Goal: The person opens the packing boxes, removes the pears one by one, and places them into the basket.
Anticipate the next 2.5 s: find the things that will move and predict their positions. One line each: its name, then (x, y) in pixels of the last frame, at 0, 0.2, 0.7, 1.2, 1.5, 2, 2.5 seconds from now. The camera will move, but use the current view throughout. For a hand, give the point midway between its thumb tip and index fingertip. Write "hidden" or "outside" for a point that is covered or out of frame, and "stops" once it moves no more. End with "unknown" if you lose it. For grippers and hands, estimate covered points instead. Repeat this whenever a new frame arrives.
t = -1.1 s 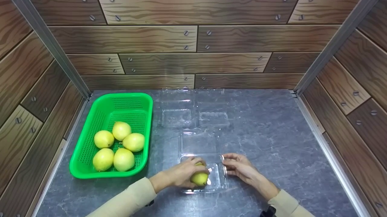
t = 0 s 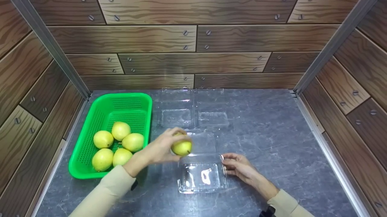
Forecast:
yellow pear: (182, 146) (173, 137) (151, 122) (134, 116) (134, 119) (139, 122) (140, 123)
left hand: (192, 152) (185, 142) (163, 126) (146, 119) (145, 122) (149, 124) (149, 125)

